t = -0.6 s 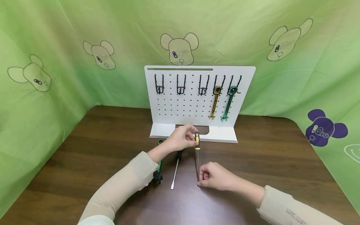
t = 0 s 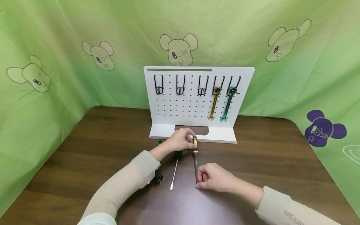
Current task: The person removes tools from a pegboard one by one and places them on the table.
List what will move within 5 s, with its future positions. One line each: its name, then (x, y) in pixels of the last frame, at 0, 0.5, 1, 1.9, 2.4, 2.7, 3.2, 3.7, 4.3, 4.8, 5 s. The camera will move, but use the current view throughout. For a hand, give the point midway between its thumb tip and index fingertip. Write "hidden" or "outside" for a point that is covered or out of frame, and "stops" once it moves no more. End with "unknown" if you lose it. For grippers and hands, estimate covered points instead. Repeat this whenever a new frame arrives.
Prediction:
gold ratchet wrench: (214, 104) (214, 104) (214, 104) (214, 104) (214, 104) (215, 106) (215, 107) (215, 109) (217, 111) stops
left hand: (205, 142) (205, 144) (204, 133) (216, 101) (221, 100) (223, 100) (226, 100) (226, 101) (227, 104) stops
right hand: (209, 185) (210, 186) (220, 167) (226, 124) (225, 120) (224, 121) (221, 125) (222, 127) (223, 131) (224, 134) (224, 134)

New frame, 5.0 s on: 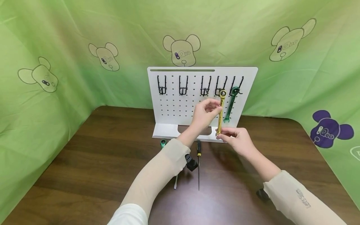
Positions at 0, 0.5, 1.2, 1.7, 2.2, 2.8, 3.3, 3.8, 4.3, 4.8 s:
gold ratchet wrench: (220, 113) (221, 115) (221, 126) (219, 140) (217, 151) (213, 159) (214, 161) (212, 164) stops
left hand: (231, 106) (231, 107) (231, 117) (229, 130) (228, 140) (223, 149) stops
right hand: (227, 134) (227, 136) (228, 148) (227, 163) (227, 175) (226, 183) (227, 184) (227, 187) stops

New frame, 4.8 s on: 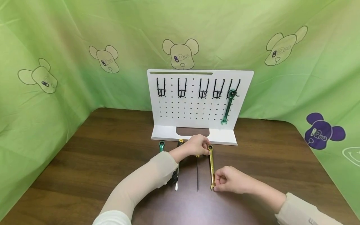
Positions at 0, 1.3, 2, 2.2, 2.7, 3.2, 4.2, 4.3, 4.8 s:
large green ratchet wrench: (228, 107) (228, 107) (228, 107) (228, 107) (227, 109) (230, 111) (230, 112) stops
left hand: (220, 150) (222, 118) (232, 103) (233, 103) (236, 103) (238, 104) (240, 103) stops
right hand: (226, 189) (241, 142) (239, 125) (238, 123) (236, 125) (237, 128) (237, 130) (237, 131) (239, 133)

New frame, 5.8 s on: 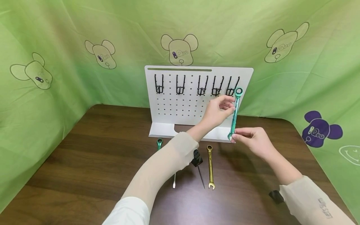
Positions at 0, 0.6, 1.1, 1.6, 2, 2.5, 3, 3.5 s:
large green ratchet wrench: (235, 114) (235, 122) (231, 136) (230, 148) (231, 156) (232, 165) (231, 168) (230, 169)
left hand: (244, 104) (244, 112) (240, 126) (239, 135) (240, 143) (240, 151) (239, 151) (237, 149)
right hand: (241, 135) (242, 144) (239, 158) (239, 171) (241, 179) (244, 188) (245, 192) (245, 192)

